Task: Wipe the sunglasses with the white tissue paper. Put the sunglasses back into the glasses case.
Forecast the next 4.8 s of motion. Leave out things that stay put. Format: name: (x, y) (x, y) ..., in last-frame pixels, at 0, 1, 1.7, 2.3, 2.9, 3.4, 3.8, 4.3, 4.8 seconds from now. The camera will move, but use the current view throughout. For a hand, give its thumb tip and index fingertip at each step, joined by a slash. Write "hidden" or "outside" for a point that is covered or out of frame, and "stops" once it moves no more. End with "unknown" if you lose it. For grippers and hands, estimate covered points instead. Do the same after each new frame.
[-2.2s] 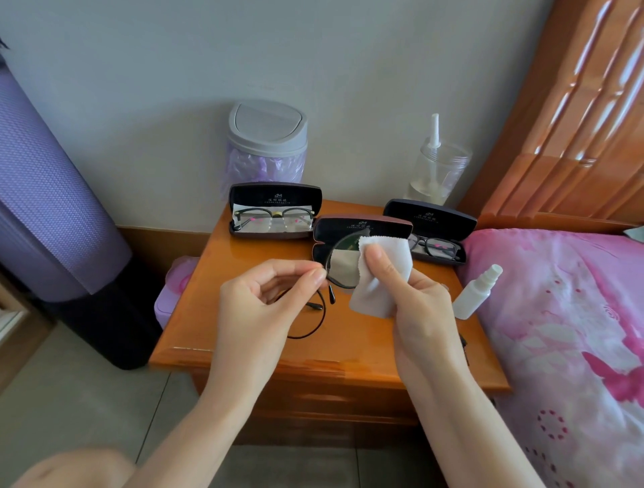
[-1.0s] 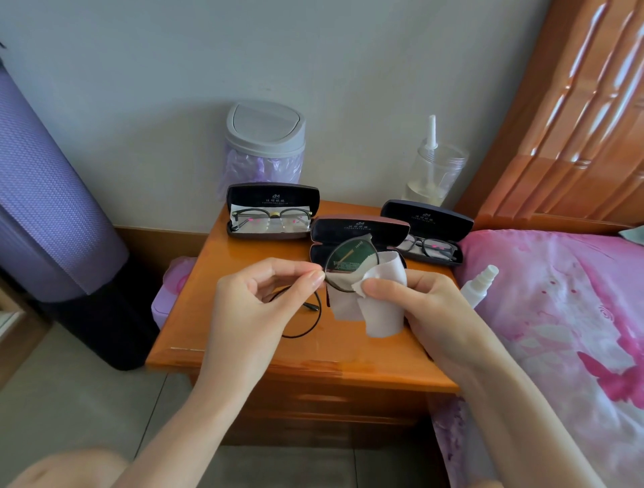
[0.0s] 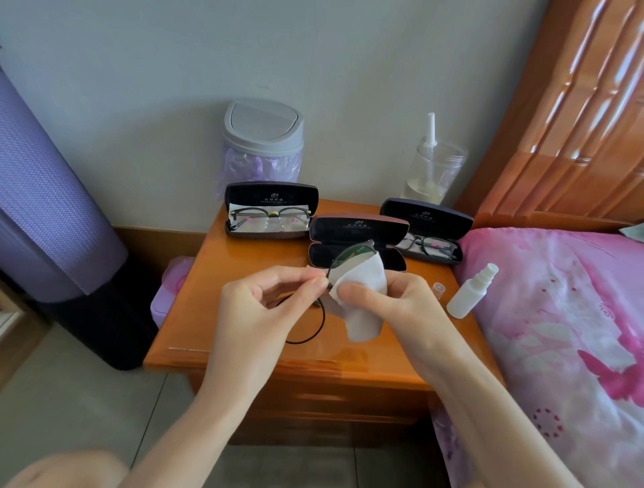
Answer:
round dark-lens sunglasses: (327, 279) (322, 275) (312, 270) (332, 260) (312, 252) (319, 248) (321, 259) (326, 258) (359, 248)
white tissue paper: (359, 292) (362, 266) (356, 288) (364, 286) (379, 294) (360, 323) stops
left hand: (325, 282)/(328, 272) (325, 279)/(328, 272) (312, 271)/(314, 262) (366, 319)/(336, 251) (306, 297)/(301, 238) (302, 289)/(308, 236) (299, 294)/(307, 233) (304, 290)/(296, 220) (333, 267)/(326, 214)
right hand: (337, 288)/(334, 290) (360, 244)/(344, 260) (357, 271)/(338, 282) (367, 265)/(353, 264) (382, 279)/(376, 298) (405, 230)/(386, 218) (391, 243)/(371, 239) (398, 245)/(377, 242) (405, 244)/(391, 242)

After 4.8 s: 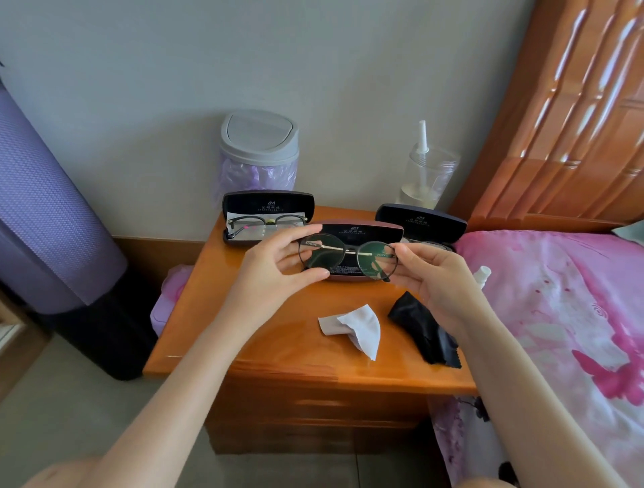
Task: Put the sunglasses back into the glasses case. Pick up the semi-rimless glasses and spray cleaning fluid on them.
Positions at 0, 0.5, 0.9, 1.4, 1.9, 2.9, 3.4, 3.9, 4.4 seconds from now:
semi-rimless glasses: (269, 224) (269, 224) (269, 224) (269, 224) (270, 223) (291, 235) (302, 273) (318, 262) (309, 243)
left hand: (328, 273)/(320, 221) (319, 256)/(314, 229) (323, 259)/(321, 238) (318, 257)/(323, 242) (256, 223)/(259, 210) (287, 229)/(292, 227) (299, 270)/(307, 262) (308, 285)/(297, 231) (298, 272)/(275, 232)
right hand: (399, 248)/(385, 247) (394, 243)/(383, 243) (391, 247)/(382, 248) (402, 248)/(392, 240) (341, 280)/(328, 275) (358, 246)/(349, 228) (352, 271)/(334, 267) (375, 259)/(353, 257) (375, 241)/(354, 249)

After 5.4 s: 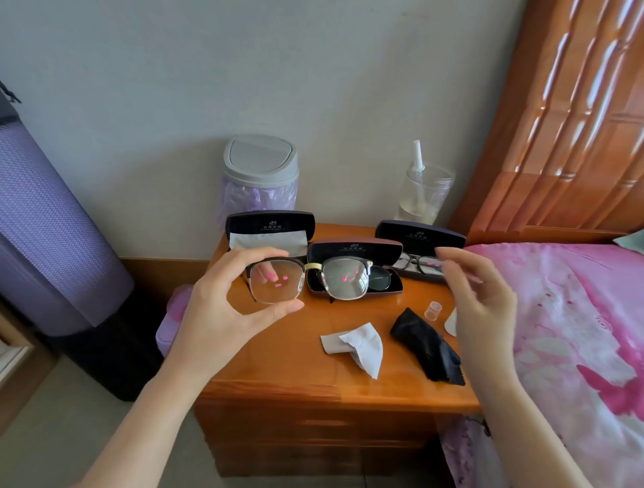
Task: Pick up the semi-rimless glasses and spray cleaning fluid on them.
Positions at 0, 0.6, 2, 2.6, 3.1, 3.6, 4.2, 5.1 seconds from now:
semi-rimless glasses: (312, 273) (318, 268) (320, 269) (328, 272) (329, 274) (328, 275) (321, 279) (330, 274)
small white spray bottle: (453, 321) (467, 310) (434, 315) (410, 304) (414, 298) (401, 295) (334, 307) (388, 294)
left hand: (299, 305)/(287, 253) (307, 301)/(291, 246) (309, 304)/(292, 248) (319, 303)/(301, 252) (320, 303)/(302, 252) (325, 303)/(303, 252) (325, 302)/(312, 256) (324, 307)/(305, 257)
right hand: (447, 262)/(438, 249) (449, 313)/(481, 294) (413, 294)/(406, 244) (388, 308)/(384, 264) (396, 298)/(392, 251) (376, 301)/(374, 245) (319, 316)/(306, 259) (370, 298)/(374, 247)

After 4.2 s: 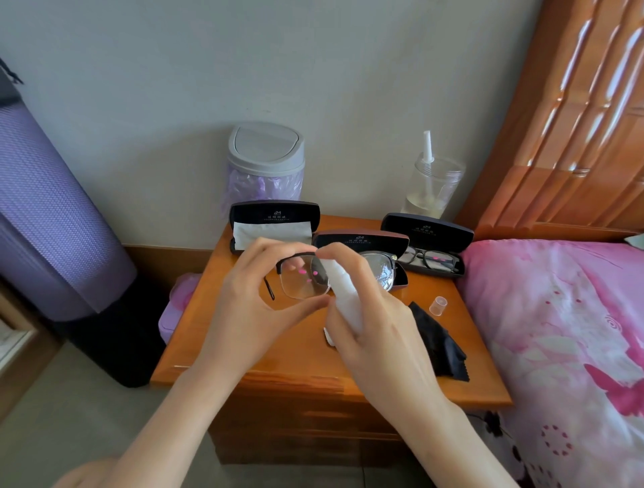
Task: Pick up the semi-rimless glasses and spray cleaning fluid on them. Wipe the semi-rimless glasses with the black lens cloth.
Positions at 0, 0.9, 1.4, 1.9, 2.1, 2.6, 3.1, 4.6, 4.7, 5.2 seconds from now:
semi-rimless glasses: (327, 270) (336, 265) (330, 263) (331, 263) (331, 263) (329, 262) (329, 261) (313, 283) (311, 280) (288, 268)
small white spray bottle: (345, 295) (402, 282) (475, 307) (468, 307) stops
black lens cloth: (441, 345) (441, 345) (441, 345) (441, 345) (420, 331) (420, 322) (374, 303) (342, 271) (337, 268) (353, 308)
left hand: (331, 293)/(318, 245) (329, 298)/(311, 246) (329, 293)/(304, 242) (323, 293)/(304, 243) (323, 294)/(304, 243) (323, 293)/(304, 242) (322, 291)/(301, 241) (310, 275)/(316, 269) (308, 272)/(312, 267) (284, 258)/(288, 255)
right hand: (325, 307)/(312, 248) (377, 290)/(383, 237) (461, 304)/(485, 261) (437, 320)/(439, 304) (408, 339)/(416, 323) (429, 301)/(422, 304) (407, 280)/(383, 271) (359, 245)/(346, 236) (350, 248)/(341, 234) (357, 285)/(343, 280)

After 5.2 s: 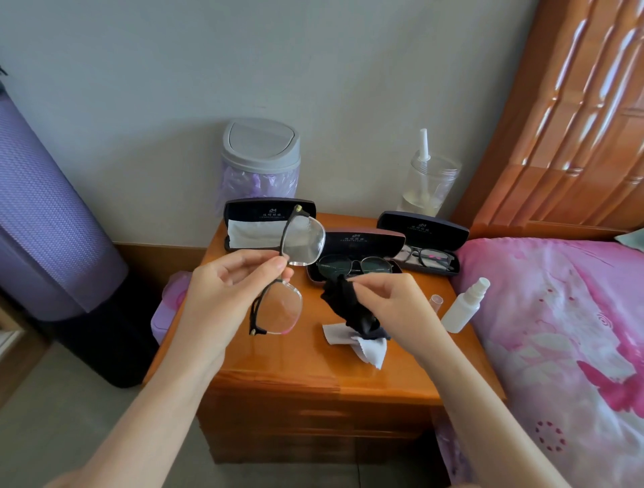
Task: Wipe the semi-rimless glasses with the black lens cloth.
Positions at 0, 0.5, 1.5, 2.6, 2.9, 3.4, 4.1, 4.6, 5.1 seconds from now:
semi-rimless glasses: (285, 267) (285, 267) (285, 269) (299, 279) (299, 284) (305, 283) (305, 282) (308, 280) (306, 271)
black lens cloth: (351, 307) (340, 322) (359, 306) (323, 277) (325, 272) (326, 267) (340, 285) (330, 266) (333, 283)
left hand: (280, 257)/(285, 253) (279, 256)/(284, 252) (281, 257)/(284, 254) (299, 272)/(304, 264) (299, 280)/(305, 271) (307, 276)/(314, 275) (302, 275)/(308, 269) (307, 274)/(314, 267) (300, 267)/(303, 256)
right hand: (354, 283)/(339, 278) (316, 327)/(325, 303) (353, 284)/(349, 284) (318, 253)/(318, 243) (309, 269)/(306, 260) (320, 234)/(310, 241) (318, 278)/(322, 273) (328, 229)/(317, 238) (332, 260)/(317, 260)

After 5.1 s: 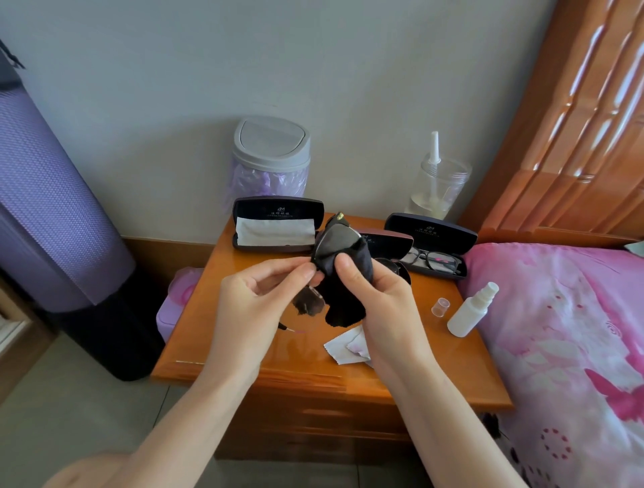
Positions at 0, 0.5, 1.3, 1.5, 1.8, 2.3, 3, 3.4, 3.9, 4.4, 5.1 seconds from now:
semi-rimless glasses: (316, 270) (307, 261) (309, 254) (315, 261) (315, 262) (317, 259) (316, 253) (321, 256) (316, 256) (298, 252) (306, 253)
black lens cloth: (343, 283) (331, 328) (321, 307) (325, 311) (327, 305) (322, 307) (327, 308) (325, 308) (331, 309) (322, 327) (314, 306)
left hand: (310, 265)/(314, 255) (300, 254)/(306, 248) (304, 259)/(329, 267) (311, 270)/(323, 257) (311, 272)/(317, 255) (309, 272)/(309, 253) (310, 268)/(323, 254) (308, 270)/(321, 256) (312, 266)/(328, 249) (290, 259)/(305, 242) (300, 262)/(322, 252)
right hand: (343, 260)/(326, 259) (334, 299)/(316, 304) (301, 300)/(303, 280) (303, 303)/(308, 286) (305, 290)/(310, 285) (313, 287)/(306, 286) (331, 268)/(309, 281) (313, 285)/(307, 282) (336, 267)/(309, 283) (317, 308)/(305, 311) (320, 281)/(307, 270)

